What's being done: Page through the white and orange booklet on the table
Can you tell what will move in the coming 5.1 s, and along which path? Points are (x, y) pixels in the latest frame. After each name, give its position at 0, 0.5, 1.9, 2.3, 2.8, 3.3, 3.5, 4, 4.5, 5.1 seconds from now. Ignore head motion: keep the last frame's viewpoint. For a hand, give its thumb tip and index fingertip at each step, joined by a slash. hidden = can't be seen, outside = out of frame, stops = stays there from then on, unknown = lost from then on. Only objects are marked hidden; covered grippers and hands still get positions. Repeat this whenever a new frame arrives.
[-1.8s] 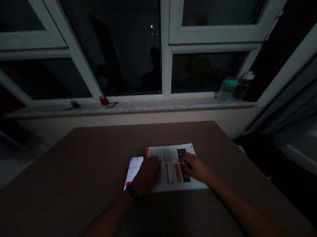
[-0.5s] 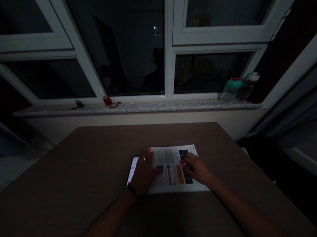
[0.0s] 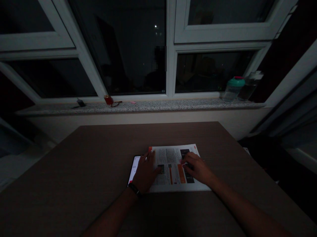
left hand: (158, 167)/(155, 152) (158, 167)/(156, 153) (159, 167)/(159, 153) (161, 169)/(167, 157) (162, 173)/(169, 163) (170, 186)/(175, 167) (172, 190)/(175, 171) (168, 176)/(174, 164) (161, 168)/(166, 160) (162, 170)/(166, 161)
right hand: (185, 166)/(182, 164) (185, 165)/(182, 164) (185, 165)/(182, 164) (185, 166)/(183, 165) (184, 171)/(180, 172) (181, 168)/(175, 164) (179, 171)/(172, 163) (179, 172)/(173, 166) (181, 170)/(177, 168) (182, 169)/(179, 171)

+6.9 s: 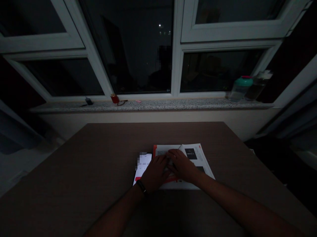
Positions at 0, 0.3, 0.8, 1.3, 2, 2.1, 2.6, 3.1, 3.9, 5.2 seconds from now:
white and orange booklet page: (183, 167) (183, 167) (183, 168) (182, 168) (182, 168) (182, 168) (182, 168) (182, 168) (182, 168) (183, 175)
left hand: (171, 171)/(174, 159) (171, 171)/(173, 158) (166, 166)/(172, 158) (165, 167)/(172, 159) (165, 166)/(173, 160) (165, 166)/(173, 160) (164, 167)/(170, 160) (163, 168)/(170, 160) (162, 168)/(170, 160) (174, 169)/(175, 158)
right hand: (170, 166)/(165, 155) (170, 166)/(166, 154) (171, 167)/(166, 154) (171, 168)/(166, 154) (172, 170)/(166, 155) (171, 170)/(167, 156) (173, 171)/(168, 156) (173, 172)/(168, 157) (174, 173)/(168, 157) (182, 178)/(175, 158)

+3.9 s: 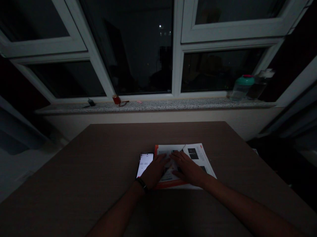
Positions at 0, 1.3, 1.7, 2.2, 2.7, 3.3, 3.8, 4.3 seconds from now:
white and orange booklet page: (184, 168) (184, 174) (183, 174) (184, 175) (184, 176) (188, 178) (190, 179) (190, 180)
left hand: (164, 168)/(171, 160) (176, 169)/(176, 158) (179, 168)/(180, 156) (179, 169)/(180, 155) (177, 167)/(180, 156) stops
right hand: (175, 172)/(170, 157) (183, 178)/(176, 157) (181, 163)/(176, 150) (178, 162)/(172, 151) (180, 165)/(174, 152) (185, 168)/(178, 156) unknown

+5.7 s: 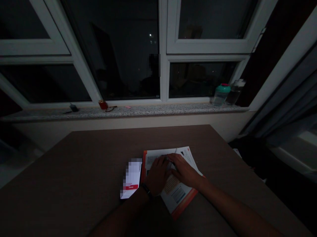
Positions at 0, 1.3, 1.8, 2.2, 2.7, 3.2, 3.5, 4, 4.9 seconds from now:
white and orange booklet page: (179, 185) (190, 187) (191, 186) (192, 187) (193, 188) (197, 189) (202, 190) (202, 190) (205, 190)
left hand: (170, 170)/(171, 160) (171, 171)/(171, 161) (178, 169)/(179, 159) (178, 169)/(178, 160) (178, 169)/(178, 160) (177, 170)/(177, 160) (179, 171)/(177, 160) (185, 172)/(182, 158) (186, 171)/(184, 159)
right hand: (173, 170)/(167, 157) (183, 175)/(177, 157) (183, 173)/(178, 155) (178, 161)/(175, 149) (178, 163)/(176, 150) (183, 166)/(179, 153) (186, 168)/(182, 154) (187, 168)/(184, 152) (186, 164)/(184, 152)

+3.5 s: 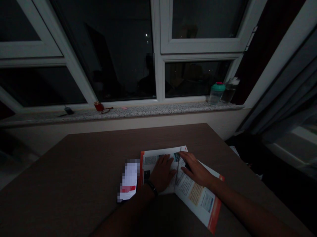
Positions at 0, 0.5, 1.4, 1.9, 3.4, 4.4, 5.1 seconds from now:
white and orange booklet page: (199, 189) (199, 188) (201, 189) (206, 190) (214, 188) (224, 188) (228, 184)
left hand: (176, 171)/(174, 160) (182, 171)/(179, 158) (183, 171)/(181, 158) (180, 169)/(180, 158) (190, 169)/(186, 157) stops
right hand: (183, 167)/(179, 154) (184, 167)/(181, 151) (183, 163)/(180, 151) (187, 166)/(185, 152) (189, 159)/(187, 148) (198, 163)/(194, 154) (199, 162)/(196, 155)

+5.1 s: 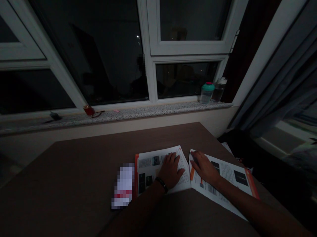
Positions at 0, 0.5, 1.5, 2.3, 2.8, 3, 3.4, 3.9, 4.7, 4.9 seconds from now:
white and orange booklet page: (221, 180) (229, 178) (234, 178) (223, 173) (198, 167) (195, 168) (194, 167) (189, 165) (175, 166) (174, 166)
left hand: (183, 170)/(181, 157) (183, 170)/(181, 157) (183, 170)/(182, 158) (181, 166)/(182, 162) (168, 168)/(167, 171) (166, 172)/(163, 176) (164, 177)/(166, 168) (161, 182)/(168, 173) (157, 180)/(162, 171) (158, 180)/(162, 169)
right hand: (193, 161)/(190, 154) (199, 163)/(196, 155) (203, 162)/(200, 154) (195, 151)/(194, 150) (175, 150)/(174, 149) (174, 156)/(171, 153) (174, 165)/(171, 157) (172, 167)/(166, 158) (170, 175)/(162, 167) (172, 171)/(165, 163)

